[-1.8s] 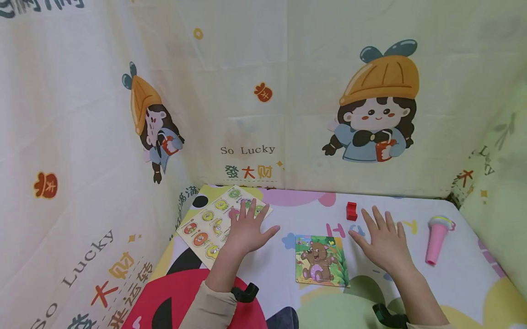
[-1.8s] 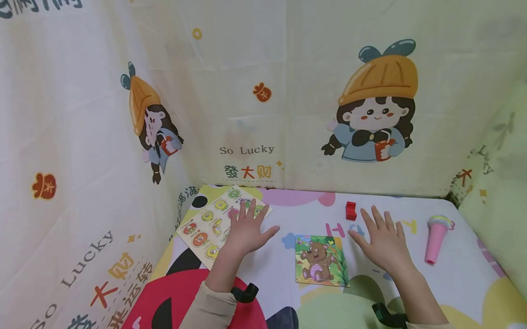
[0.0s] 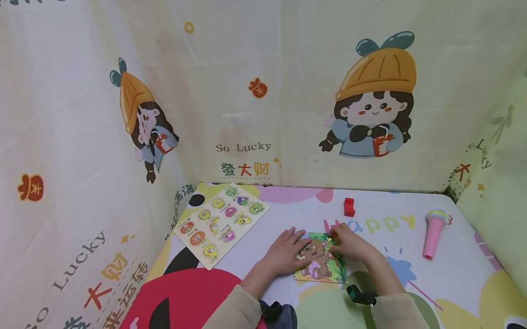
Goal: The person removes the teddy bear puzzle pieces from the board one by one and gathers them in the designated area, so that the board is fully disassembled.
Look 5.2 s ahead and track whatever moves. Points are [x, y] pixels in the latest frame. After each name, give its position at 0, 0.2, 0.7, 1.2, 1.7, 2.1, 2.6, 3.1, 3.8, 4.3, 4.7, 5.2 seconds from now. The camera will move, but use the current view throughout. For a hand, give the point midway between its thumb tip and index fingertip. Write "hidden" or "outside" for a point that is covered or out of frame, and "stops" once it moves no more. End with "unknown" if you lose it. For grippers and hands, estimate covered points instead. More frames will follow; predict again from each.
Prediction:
yellow-green corner puzzle piece: [331, 240] [331, 240] [331, 240] [330, 240] [330, 241] [331, 242] [332, 243] [338, 237] [375, 228] [386, 232] stops
right hand: [330, 247] [330, 247] [330, 246] [329, 245] [327, 244] [332, 243] [333, 244] [343, 238] [383, 233] [395, 237] [396, 239] [389, 236]

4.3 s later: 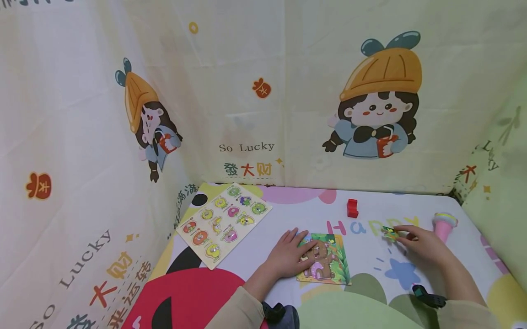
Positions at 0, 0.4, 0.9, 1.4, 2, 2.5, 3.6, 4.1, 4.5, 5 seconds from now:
right hand: [399, 238] [400, 240] [392, 237] [344, 237] [326, 248] [327, 249] [324, 245] [323, 245] [320, 248] [319, 251]

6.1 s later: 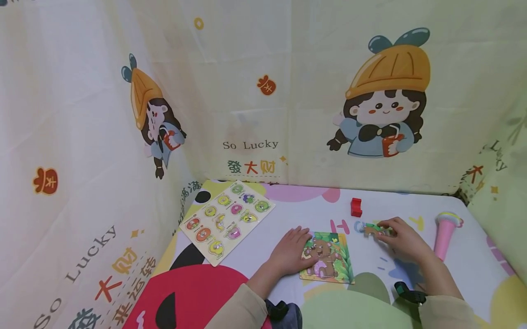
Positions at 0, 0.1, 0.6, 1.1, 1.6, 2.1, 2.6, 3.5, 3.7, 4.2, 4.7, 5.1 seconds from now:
right hand: [378, 234] [381, 235] [382, 236] [377, 233] [333, 236] [315, 241] stops

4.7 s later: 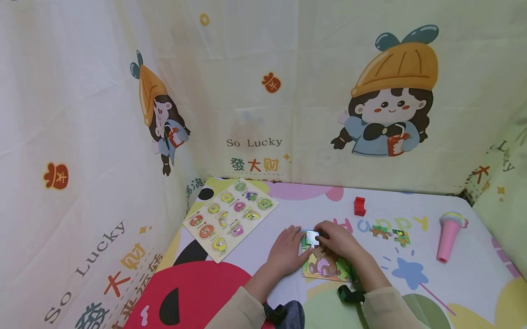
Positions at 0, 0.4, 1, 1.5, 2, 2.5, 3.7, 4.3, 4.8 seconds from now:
blue-green corner puzzle piece: [312, 238] [313, 239] [346, 226] [359, 228] stops
right hand: [316, 238] [318, 237] [352, 225] [364, 228] [364, 228] [358, 230] [343, 260] stops

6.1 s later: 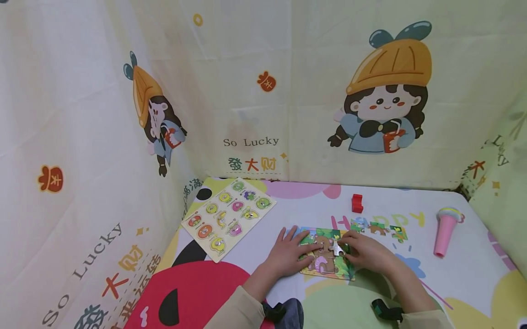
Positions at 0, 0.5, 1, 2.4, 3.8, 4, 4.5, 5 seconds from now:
brown and green edge puzzle piece: [338, 249] [353, 246] [386, 247] [396, 248] stops
right hand: [342, 254] [359, 251] [394, 253] [395, 253] [324, 253] stops

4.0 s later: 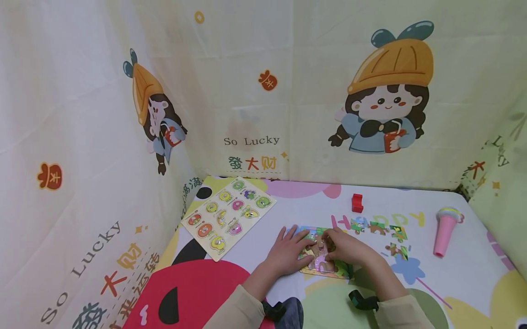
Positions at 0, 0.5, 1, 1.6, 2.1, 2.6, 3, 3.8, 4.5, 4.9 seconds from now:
brown puzzle piece with bear's chest: [323, 249] [322, 249] [324, 249] [326, 248] [341, 244] [370, 242] [379, 247] stops
right hand: [324, 252] [324, 251] [325, 250] [327, 249] [344, 245] [374, 248] [383, 254] [361, 247] [317, 253] [317, 252]

